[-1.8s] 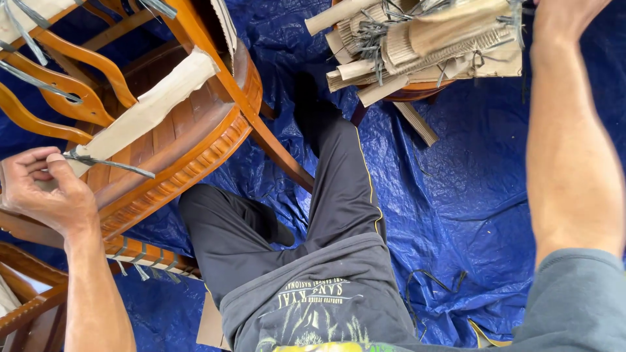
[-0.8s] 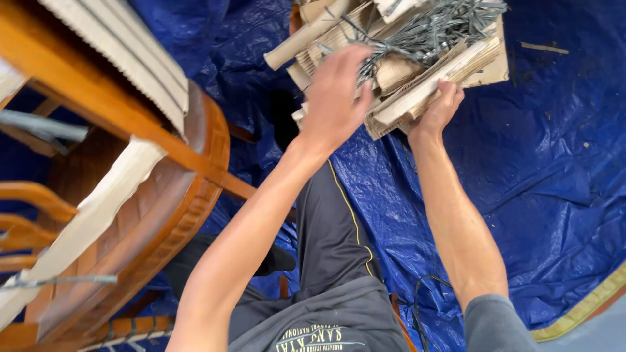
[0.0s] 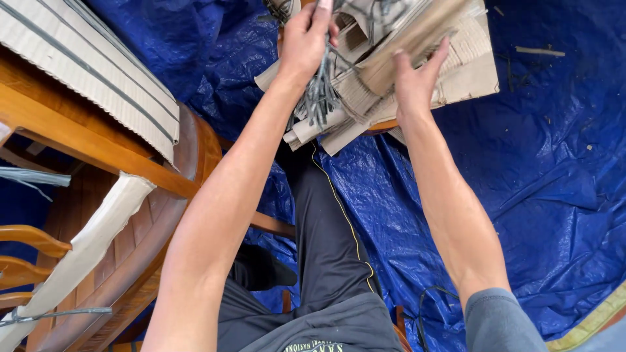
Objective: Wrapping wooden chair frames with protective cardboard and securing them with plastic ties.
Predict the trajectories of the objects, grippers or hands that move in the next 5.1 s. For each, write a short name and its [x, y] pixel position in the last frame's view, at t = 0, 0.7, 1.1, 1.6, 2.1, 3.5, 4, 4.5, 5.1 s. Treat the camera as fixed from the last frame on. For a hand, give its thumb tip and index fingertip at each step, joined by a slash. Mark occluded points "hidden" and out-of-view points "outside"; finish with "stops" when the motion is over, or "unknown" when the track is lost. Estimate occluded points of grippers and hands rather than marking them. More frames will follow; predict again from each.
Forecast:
bundle of grey plastic ties: [325, 54] outside outside outside outside outside [209, 221] [382, 42] [344, 76]
bunch of corrugated cardboard strips: [406, 51] [371, 60] stops
grey plastic tie: hidden hidden hidden hidden hidden [284, 198] [491, 168] [450, 184] [200, 266]
left hand: [328, 1]/[338, 12] [145, 184]/[171, 188] outside/[160, 331] outside/[181, 347] [196, 335]/[212, 316] outside [252, 229]/[245, 214] [376, 97]/[360, 56] [168, 274]/[181, 258]
right hand: [401, 51]/[451, 38] [304, 144]/[298, 134] [178, 297]/[157, 278] [208, 247]/[196, 249] [266, 215]/[257, 215] [294, 185]/[270, 180] [615, 155]/[579, 163] [445, 195]/[422, 198] [229, 267]/[230, 271]

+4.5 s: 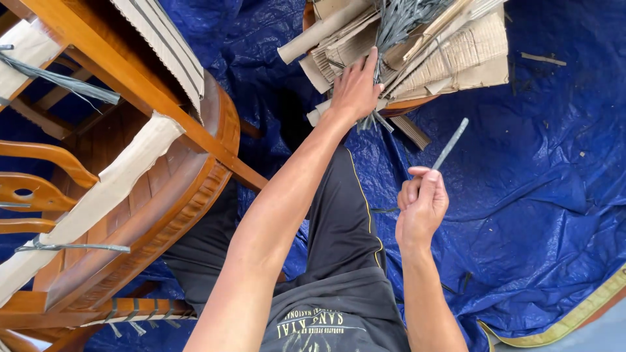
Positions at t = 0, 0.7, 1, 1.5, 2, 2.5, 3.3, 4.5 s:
bundle of grey plastic ties: [393, 34] [336, 75] stops
grey plastic tie: [440, 161] [200, 208] [172, 296] [56, 258] [37, 272] outside outside [4, 277]
left hand: [381, 87]/[371, 46] [170, 208]/[184, 196] outside [4, 305]/outside outside outside outside outside
right hand: [435, 171]/[414, 173] [227, 215]/[226, 221] [163, 286]/[160, 290] [52, 259]/[51, 258] [34, 273]/[33, 270] [55, 315]/[71, 317] outside [17, 279]/[15, 268]

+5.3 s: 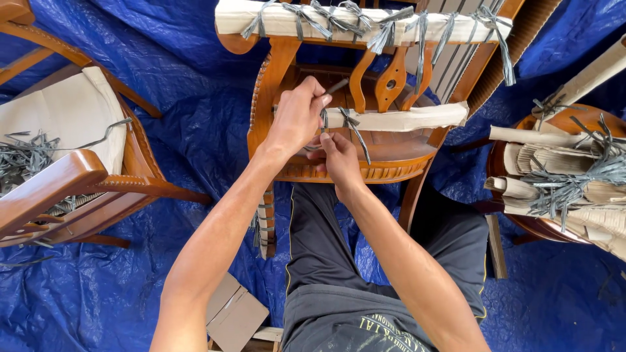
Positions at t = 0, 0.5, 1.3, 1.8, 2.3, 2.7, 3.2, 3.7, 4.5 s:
grey plastic tie: [325, 115] [319, 127] [313, 126] [317, 130] [312, 130] [304, 132] [311, 118] [312, 122] [310, 127]
left hand: [328, 96]/[320, 100] [321, 136]/[324, 133] [310, 151]/[308, 139] [306, 178]/[306, 173] [307, 192]/[307, 187] [295, 133]/[295, 130] [303, 137]/[305, 103] [310, 121]/[308, 118] [300, 144]/[304, 159]
right hand: [325, 135]/[315, 141] [331, 159]/[325, 166] [320, 112]/[315, 108] [329, 97]/[326, 90] [321, 116]/[319, 110] [314, 127]/[309, 121] [313, 122]/[321, 130] [323, 120]/[318, 113] [325, 93]/[322, 89]

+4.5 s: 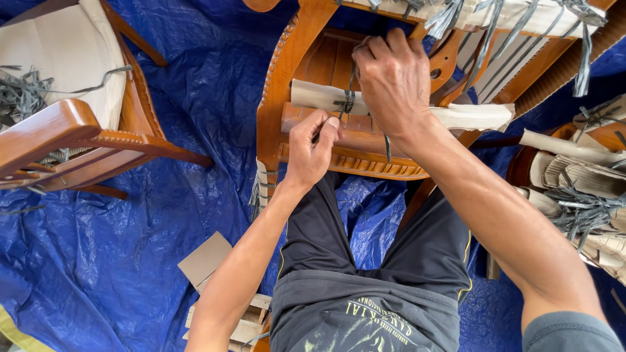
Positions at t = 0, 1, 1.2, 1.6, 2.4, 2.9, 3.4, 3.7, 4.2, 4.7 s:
left hand: [334, 119]/[334, 136] [347, 81]/[347, 94] [357, 55]/[353, 69] [343, 99]/[338, 93] [342, 98]/[340, 69] [339, 88]/[348, 75] [338, 91]/[333, 85] [334, 79]/[330, 78] [328, 88]/[335, 73] [377, 237]/[382, 233]
right hand: [372, 64]/[370, 59] [353, 82]/[360, 78] [356, 93]/[357, 88] [351, 85]/[353, 85] [355, 104]/[358, 100] [353, 97]/[355, 85] [351, 106]/[360, 100] [349, 120]/[359, 117] [359, 179]/[371, 170] [513, 245]/[514, 245]

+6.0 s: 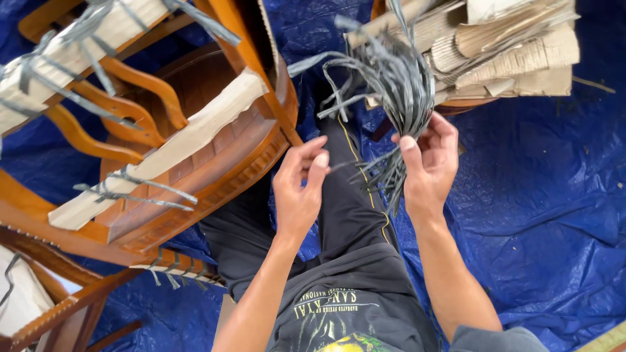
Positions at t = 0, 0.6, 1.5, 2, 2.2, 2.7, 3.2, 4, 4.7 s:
bundle of grey plastic ties: [403, 103] [378, 130] [367, 146] [505, 36] [465, 36] stops
grey plastic tie: hidden [297, 92] [146, 36] [208, 183] [228, 197] [228, 246] [127, 241] [131, 222] [103, 224]
left hand: [323, 156]/[322, 143] [274, 98]/[299, 99] [73, 35]/[88, 46] [185, 189]/[193, 188] [232, 205]/[238, 200] [66, 257]/[52, 248] [69, 225]/[44, 214] [80, 220]/[46, 208] [44, 197]/[47, 198]
right hand: [404, 137]/[424, 114] [384, 172]/[401, 146] [384, 176]/[394, 156] [511, 29]/outside [367, 113]/[365, 108] [221, 239]/[215, 242] [116, 232]/[119, 236] [120, 208]/[114, 212] [99, 212]/[103, 221]

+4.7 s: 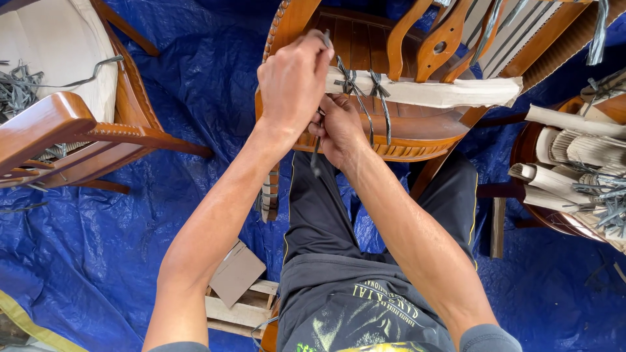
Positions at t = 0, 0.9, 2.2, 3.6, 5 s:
grey plastic tie: [321, 103] [328, 66] [326, 92] [323, 81] [319, 70]
left hand: [330, 49]/[325, 51] [317, 88]/[321, 83] [322, 105]/[316, 103] [309, 125]/[308, 124] [315, 73]/[307, 68]
right hand: [315, 91]/[313, 99] outside/[333, 19] [313, 131]/[300, 132] [317, 45]/[327, 44] [318, 64]/[321, 71]

